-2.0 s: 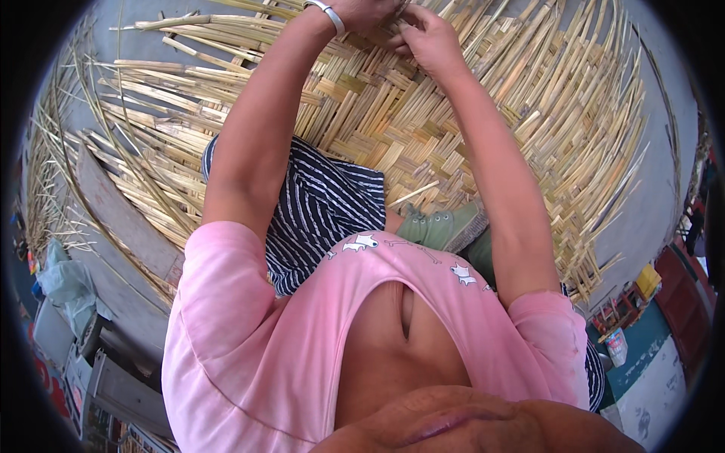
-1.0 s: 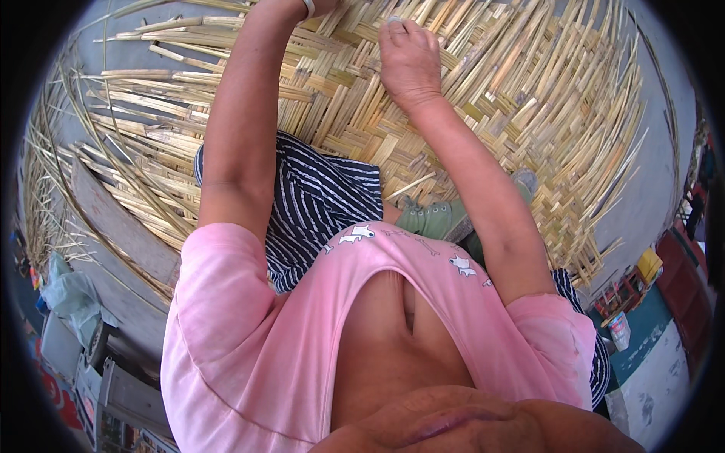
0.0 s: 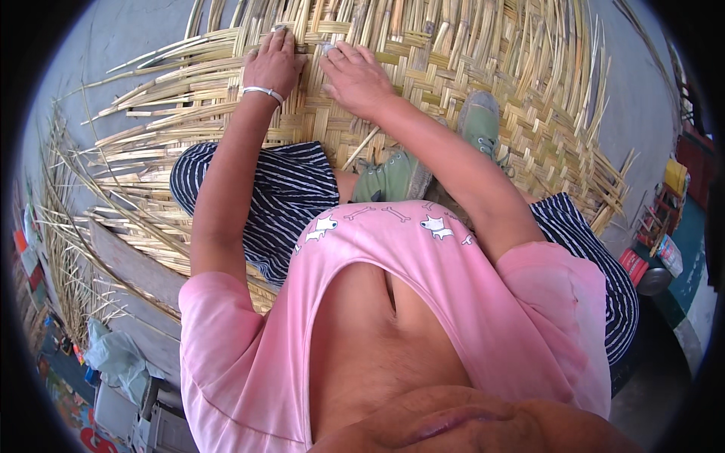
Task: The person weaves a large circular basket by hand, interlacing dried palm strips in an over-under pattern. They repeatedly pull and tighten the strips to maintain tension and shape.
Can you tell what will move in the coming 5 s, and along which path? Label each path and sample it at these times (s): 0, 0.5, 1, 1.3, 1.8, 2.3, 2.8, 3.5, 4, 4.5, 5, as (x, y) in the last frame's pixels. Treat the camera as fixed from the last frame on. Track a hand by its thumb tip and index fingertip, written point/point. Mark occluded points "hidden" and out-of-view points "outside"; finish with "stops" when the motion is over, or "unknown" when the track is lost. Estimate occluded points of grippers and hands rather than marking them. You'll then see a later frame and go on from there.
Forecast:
left hand: (301, 56)/(289, 33) (240, 39)/(228, 23) (243, 24)/(230, 33) (244, 19)/(225, 33) (234, 21)/(225, 34) (231, 22)/(222, 36) (224, 33)/(215, 31) (291, 48)/(281, 28) (289, 47)/(280, 25) (289, 45)/(280, 26) (275, 40)/(269, 22)
right hand: (325, 82)/(324, 54) (390, 51)/(411, 32) (382, 57)/(413, 35) (382, 57)/(417, 36) (380, 61)/(411, 35) (367, 60)/(397, 32) (362, 61)/(395, 34) outside (319, 1)/(325, 2) (311, 1)/outside (308, 31)/(311, 16)

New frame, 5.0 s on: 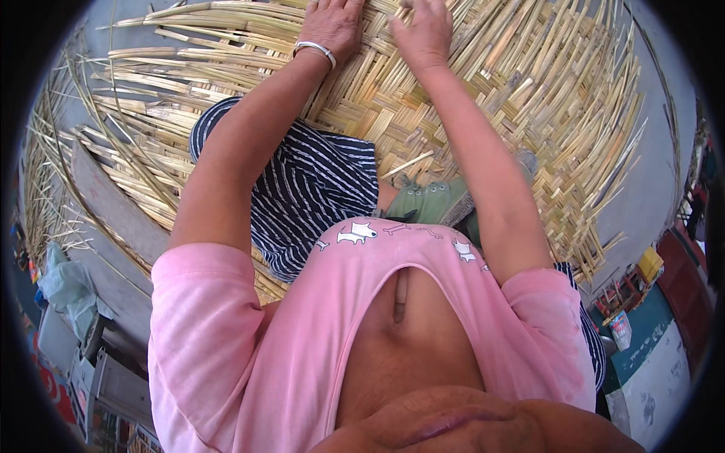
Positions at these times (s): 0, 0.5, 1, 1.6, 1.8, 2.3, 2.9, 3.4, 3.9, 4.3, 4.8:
long yellow-green palm strip: hidden hidden hidden (210, 253) (210, 253) (210, 271) (319, 213) (448, 149) (534, 125) (519, 207) (482, 129)
left hand: (362, 12)/outside (358, 11)/outside (359, 10)/outside (188, 156)/(163, 153) (214, 211)/(188, 215) (199, 220)/(207, 215) (333, 184)/(351, 163) (335, 206)/(342, 206) (461, 143)/(453, 123) (471, 154)/(468, 143) (470, 145)/(467, 138)
right hand: (400, 19)/(411, 5) (383, 23)/(403, 3) (367, 29)/outside (412, 65)/(406, 32) (452, 72)/(441, 44) (564, 101)/(553, 74) (369, 83)/(327, 79) (683, 105)/(681, 103) (699, 276)/(700, 273) (583, 171)/(591, 154) (488, 151)/(481, 138)

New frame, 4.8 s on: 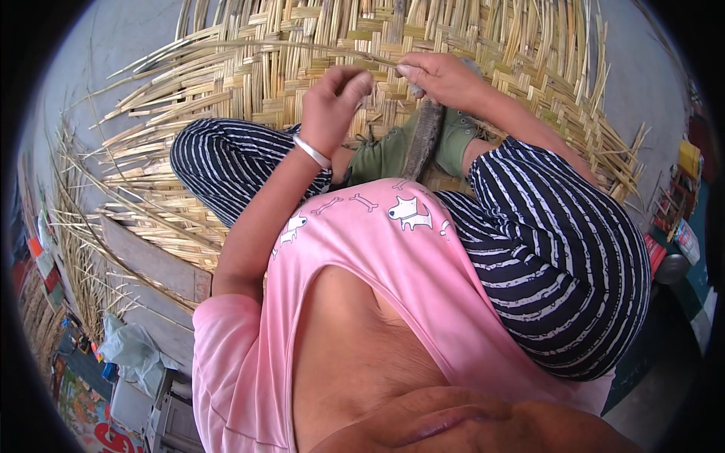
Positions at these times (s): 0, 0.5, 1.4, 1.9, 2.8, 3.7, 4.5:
long yellow-green palm strip: (340, 51) (320, 53) (335, 58) (325, 60) (323, 67) stops
left hand: (363, 74)/(362, 71) (339, 50)/(341, 55) (368, 62)/(373, 57) (368, 66)/(373, 59) (369, 73)/(376, 75) (347, 68)/(352, 71) (353, 68)/(349, 74)
right hand: (395, 72)/(393, 68) (410, 66)/(399, 50) (397, 67)/(399, 62) (397, 74)/(401, 66) (395, 74)/(399, 74) (404, 84)/(401, 80) (398, 89)/(402, 81)

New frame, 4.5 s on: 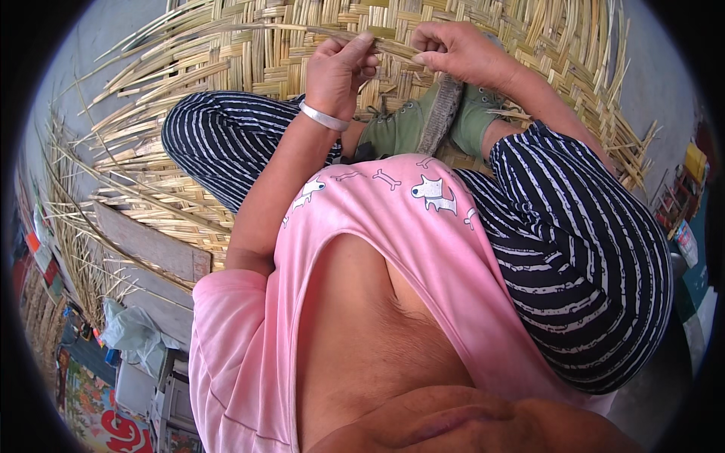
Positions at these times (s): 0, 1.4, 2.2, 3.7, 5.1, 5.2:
long yellow-green palm strip: (340, 35) (304, 38) (258, 42) outside outside outside
left hand: (367, 36)/(362, 42) (171, 67)/(169, 63) (133, 100)/(137, 96) outside outside outside
right hand: (416, 61)/(419, 52) (451, 55)/(452, 50) (475, 41)/(483, 39) (513, 22)/(510, 23) outside outside

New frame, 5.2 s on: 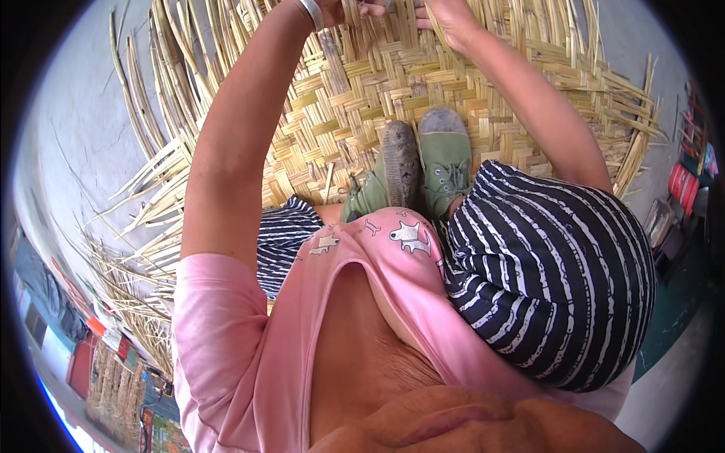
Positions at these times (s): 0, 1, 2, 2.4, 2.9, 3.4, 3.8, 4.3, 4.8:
long yellow-green palm strip: (379, 9) (326, 30) (295, 49) (298, 50) (323, 46) (339, 50) (341, 50) (345, 47) (355, 48)
left hand: outside (292, 35)/(291, 29) (337, 35)/(330, 32) (349, 34)/(337, 34) (341, 32)/(327, 36) (341, 46)/(331, 47) (335, 40)/(327, 31) (348, 20)/(342, 17) (358, 25)/(351, 25)
right hand: outside (422, 8)/(425, 10) (426, 19)/(434, 17) (431, 18)/(442, 19) (422, 16)/(433, 12) (424, 29)/(430, 24) (428, 28)/(430, 26) (353, 1)/outside (332, 2)/(336, 0)

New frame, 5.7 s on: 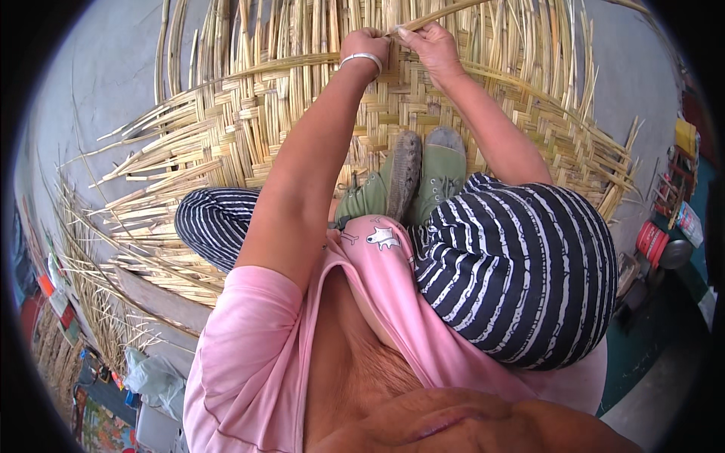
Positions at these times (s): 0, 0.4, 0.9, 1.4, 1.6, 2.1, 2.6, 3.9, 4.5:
flat tan palm strip: (436, 15) (406, 19) (396, 28) (396, 32) (397, 33) (394, 37) hidden hidden (393, 48)
right hand: (397, 30)/(396, 26) (399, 26)/(398, 19) (403, 30)/(398, 27) (408, 16)/(403, 14) (406, 16)/(402, 15) (408, 17)/(404, 19) (407, 23)/(405, 22) (405, 21)/(403, 21) (415, 36)/(410, 33)

